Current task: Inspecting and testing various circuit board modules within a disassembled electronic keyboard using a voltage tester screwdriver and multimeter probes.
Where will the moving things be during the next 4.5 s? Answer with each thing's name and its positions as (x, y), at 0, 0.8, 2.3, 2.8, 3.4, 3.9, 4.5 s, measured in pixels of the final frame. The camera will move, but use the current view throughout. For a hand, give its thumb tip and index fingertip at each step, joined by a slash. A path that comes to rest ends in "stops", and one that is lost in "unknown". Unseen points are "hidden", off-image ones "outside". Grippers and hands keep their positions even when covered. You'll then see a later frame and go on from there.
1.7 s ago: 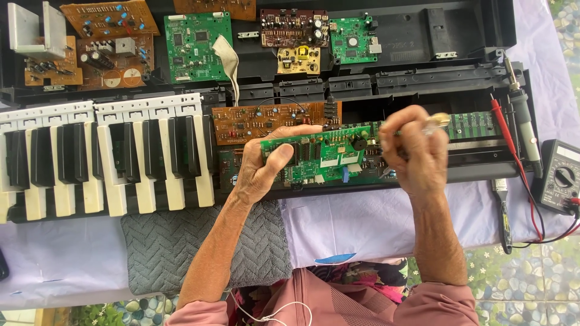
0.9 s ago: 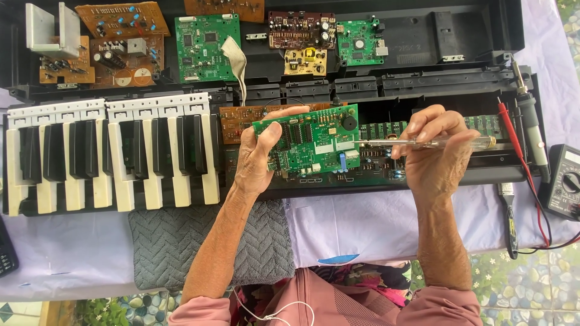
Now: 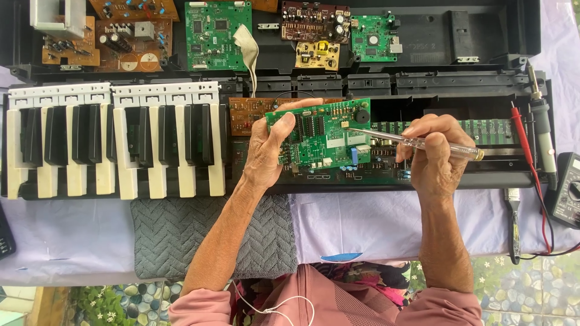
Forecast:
right hand: (443, 137)/(413, 135) (422, 139)/(410, 133) (426, 131)/(415, 132) (413, 142)/(408, 133) (415, 137)/(406, 131) (414, 145)/(408, 137) (435, 133)/(424, 132)

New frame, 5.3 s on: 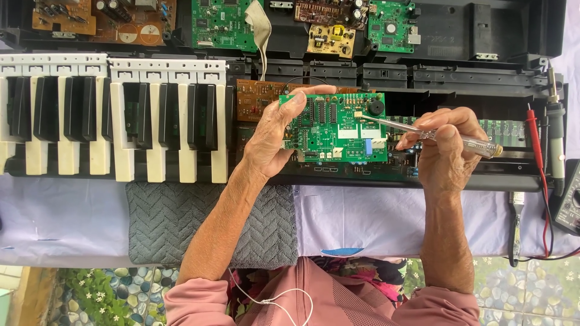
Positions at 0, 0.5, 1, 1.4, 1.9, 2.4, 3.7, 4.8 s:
green circuit board with round black buzzer: (335, 128) (334, 126) (335, 116) (341, 115) (360, 121) (362, 120) (340, 121) (323, 106)
clear voltage tester screwdriver: (431, 135) (436, 134) (427, 135) (436, 134) (444, 134) (444, 135) (431, 137) (410, 142)
left hand: (306, 100)/(329, 91) (312, 108)/(328, 90) (318, 115)/(330, 85) (323, 133)/(335, 98) (339, 152)/(352, 124) (341, 152)/(351, 126) (299, 101)/(329, 86) (282, 88)/(307, 70)
right hand: (448, 130)/(436, 125) (453, 127)/(442, 127) (440, 134)/(431, 128) (458, 131)/(442, 126) (471, 129)/(450, 128) (468, 127)/(449, 128) (461, 131)/(436, 127) (433, 138)/(412, 134)

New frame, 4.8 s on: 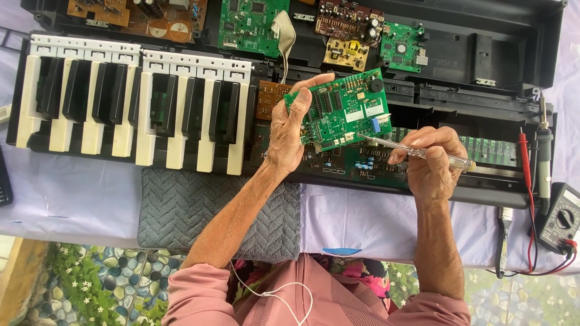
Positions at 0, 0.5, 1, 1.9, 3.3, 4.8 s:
green circuit board with round black buzzer: (341, 110) (344, 115) (346, 117) (349, 121) (344, 110) (344, 111)
left hand: (306, 91)/(329, 77) (319, 103)/(337, 84) (326, 109)/(341, 88) (333, 116)/(346, 94) (309, 89)/(332, 76) (311, 90)/(334, 79)
right hand: (439, 150)/(418, 145) (449, 144)/(419, 141) (457, 142)/(418, 140) (444, 142)/(416, 142) (440, 154)/(416, 152) (428, 157)/(407, 156)

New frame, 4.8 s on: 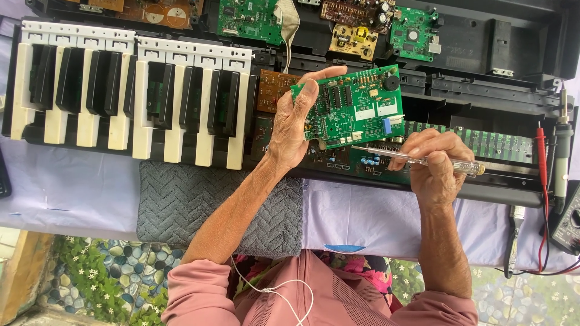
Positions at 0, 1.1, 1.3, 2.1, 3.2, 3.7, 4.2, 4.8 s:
green circuit board with round black buzzer: (351, 108) (351, 108) (350, 107) (344, 97) (341, 93) (341, 88) (338, 84) (350, 105)
clear voltage tester screwdriver: (418, 159) (405, 162) (400, 163) (401, 153) (389, 163) (391, 160) (393, 160) (423, 179)
left hand: (315, 85)/(340, 72) (315, 88)/(341, 76) (309, 82)/(340, 71) (309, 91)/(328, 65) (307, 90)/(323, 64) (319, 95)/(321, 61) (311, 91)/(314, 59) (333, 105)/(340, 73)
right hand: (439, 157)/(415, 154) (419, 168)/(401, 157) (421, 170)/(396, 157) (415, 148)/(404, 147) (383, 173)/(382, 159) (396, 163)/(392, 154) (402, 163)/(396, 156) (458, 176)/(412, 183)

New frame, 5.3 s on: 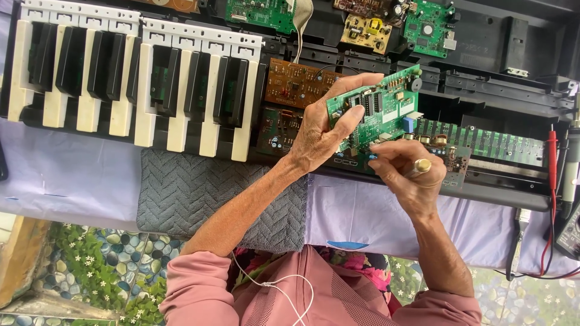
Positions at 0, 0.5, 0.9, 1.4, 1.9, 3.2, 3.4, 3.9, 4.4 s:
green circuit board with round black buzzer: (376, 110) (376, 111) (391, 114) (441, 146) outside outside outside stops
clear voltage tester screwdriver: (415, 168) (401, 169) (400, 166) (459, 136) (558, 46) outside outside outside (575, 52)
left hand: (361, 113)/(375, 80) (365, 121)/(379, 87) (366, 118)/(385, 89) (364, 109)/(396, 99) (348, 93)/(352, 47) (356, 87)/(364, 58) (356, 87)/(365, 58) (407, 213)/(415, 188) (418, 244)/(412, 227)
right hand: (374, 163)/(380, 147) (366, 158)/(367, 149) (366, 158)/(364, 154) (434, 128)/(434, 118) (536, 14)/(540, 7) outside outside outside (522, 51)/(531, 45)

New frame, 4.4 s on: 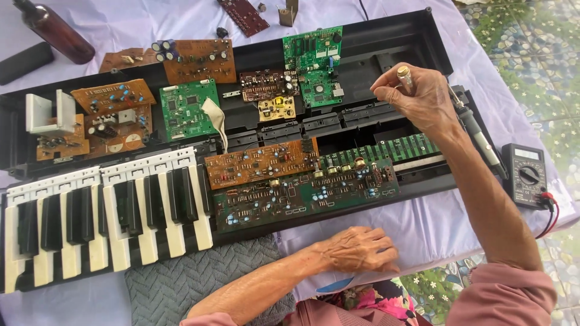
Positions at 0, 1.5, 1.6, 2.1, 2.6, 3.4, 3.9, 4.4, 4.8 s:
clear voltage tester screwdriver: (407, 83) (293, 75) (294, 76) (296, 80) (317, 134) (435, 161) (363, 179) (363, 179) (372, 166)
left hand: (394, 269)/(385, 253) (397, 269)/(392, 256) (396, 269)/(391, 257) (399, 270)/(392, 257) (398, 259)/(397, 258) (400, 265)/(387, 256) stops
right hand: (376, 94)/(378, 89) (291, 84)/(294, 78) (290, 85)/(296, 79) (293, 88)/(295, 77) (298, 148)/(303, 145) (398, 154)/(395, 148) (356, 183)/(349, 173) (356, 180)/(350, 175) (351, 170)/(350, 159)

